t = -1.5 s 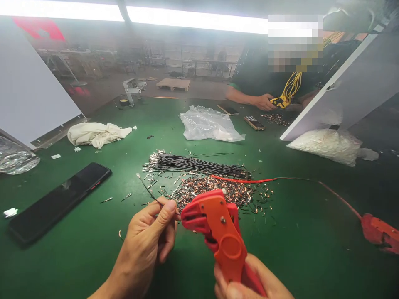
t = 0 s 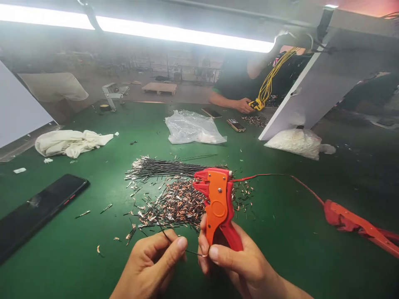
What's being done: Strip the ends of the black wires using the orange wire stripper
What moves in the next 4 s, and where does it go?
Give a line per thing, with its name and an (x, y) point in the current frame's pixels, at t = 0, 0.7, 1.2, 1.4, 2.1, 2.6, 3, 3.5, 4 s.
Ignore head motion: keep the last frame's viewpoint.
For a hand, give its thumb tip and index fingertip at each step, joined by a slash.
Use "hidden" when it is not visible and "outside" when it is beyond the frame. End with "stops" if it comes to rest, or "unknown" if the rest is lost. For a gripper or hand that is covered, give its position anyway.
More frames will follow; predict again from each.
orange and red wire stripper: (219, 210) (214, 217) (210, 231) (218, 215) (216, 211) (214, 215) (215, 213) (223, 207) (225, 204)
black wire with metal terminal: (171, 243) (167, 245) (168, 254) (171, 264) (170, 248) (170, 249) (171, 251) (167, 253) (160, 246)
left hand: (190, 237)/(181, 268) (185, 243)/(181, 271) unknown
right hand: (210, 251)/(204, 232) (207, 262)/(198, 237) (207, 271)/(194, 249) (209, 250)/(200, 233) (206, 248)/(202, 229) (205, 250)/(201, 234) (204, 249)/(202, 234) (211, 232)/(209, 223) (214, 234)/(210, 219)

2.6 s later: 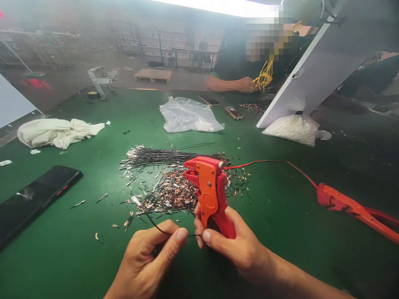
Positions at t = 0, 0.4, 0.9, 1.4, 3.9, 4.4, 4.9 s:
orange and red wire stripper: (211, 200) (212, 198) (220, 192) (222, 189) (215, 196) (207, 210) (216, 222)
black wire with metal terminal: (167, 233) (168, 235) (164, 237) (156, 231) hidden hidden hidden
left hand: (188, 233)/(186, 256) (191, 234)/(188, 257) (186, 234)/(180, 259) (182, 229)/(184, 239) unknown
right hand: (202, 232)/(198, 218) (201, 231)/(199, 218) (207, 216)/(206, 208) (210, 217)/(207, 204) (235, 264)/(203, 212) (226, 288)/(189, 231) (218, 295)/(191, 242)

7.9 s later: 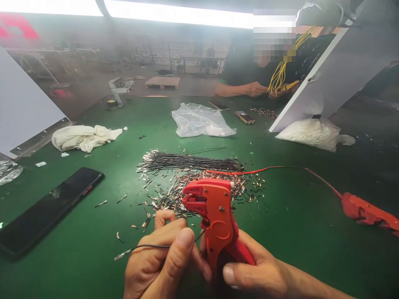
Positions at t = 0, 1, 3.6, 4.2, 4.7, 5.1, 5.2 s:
orange and red wire stripper: (220, 230) (219, 229) (235, 226) (231, 236) (237, 211) (239, 228) (240, 231)
black wire with metal terminal: (161, 247) (166, 247) (159, 216) (146, 215) (145, 219) (144, 222) (144, 222)
left hand: (188, 232)/(205, 285) (196, 232)/(199, 264) (185, 215)/(182, 215) (173, 209)/(175, 208) unknown
right hand: (229, 279)/(209, 265) (220, 246)/(215, 272) (237, 296)/(220, 269) outside/(213, 276) (228, 241)/(211, 232) (234, 284)/(212, 253) (234, 286)/(211, 256)

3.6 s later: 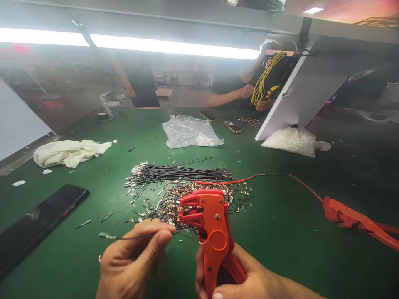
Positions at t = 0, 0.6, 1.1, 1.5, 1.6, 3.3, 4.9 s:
orange and red wire stripper: (218, 241) (215, 251) (221, 225) (223, 242) (224, 245) (209, 273) hidden
black wire with metal terminal: (140, 236) (127, 236) (125, 240) (123, 244) (123, 245) (135, 230) (150, 229)
left hand: (167, 233)/(166, 233) (155, 227)/(158, 226) unknown
right hand: outside/(203, 289) outside/(196, 298) (211, 258)/(197, 248) outside/(196, 272) outside/(195, 275) outside/(192, 296) unknown

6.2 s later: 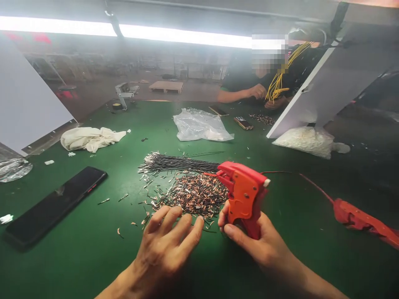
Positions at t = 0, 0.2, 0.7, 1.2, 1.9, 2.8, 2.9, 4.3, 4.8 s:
orange and red wire stripper: (243, 204) (241, 207) (239, 209) (233, 210) (223, 222) (227, 202) (231, 200) (234, 209) (231, 205)
black wire with metal terminal: (196, 231) (205, 236) (205, 233) hidden hidden hidden hidden hidden hidden
left hand: (185, 228)/(202, 222) (190, 236)/(206, 229) (195, 237)/(208, 227) (189, 229)/(209, 225) (197, 232)/(211, 233) unknown
right hand: (226, 222)/(224, 220) (223, 226)/(221, 223) (224, 230)/(221, 231) (220, 235)/(220, 227) (221, 238)/(220, 236) (233, 215)/(226, 206) (236, 212)/(228, 201) (242, 263)/(219, 234) (245, 270)/(219, 232)

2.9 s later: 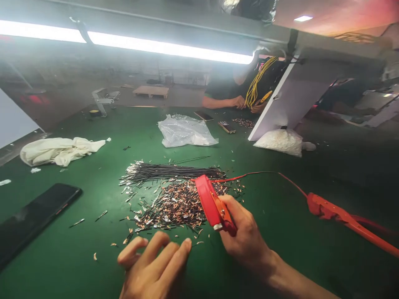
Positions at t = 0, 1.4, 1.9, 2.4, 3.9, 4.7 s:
orange and red wire stripper: (216, 208) (218, 217) (216, 213) (226, 219) (207, 237) (207, 238)
left hand: (173, 253)/(186, 245) (165, 232)/(172, 231) unknown
right hand: (221, 219)/(214, 209) (228, 274)/(204, 246) (231, 280)/(205, 244) (236, 289)/(209, 242) (204, 250)/(209, 272) (203, 253)/(208, 276)

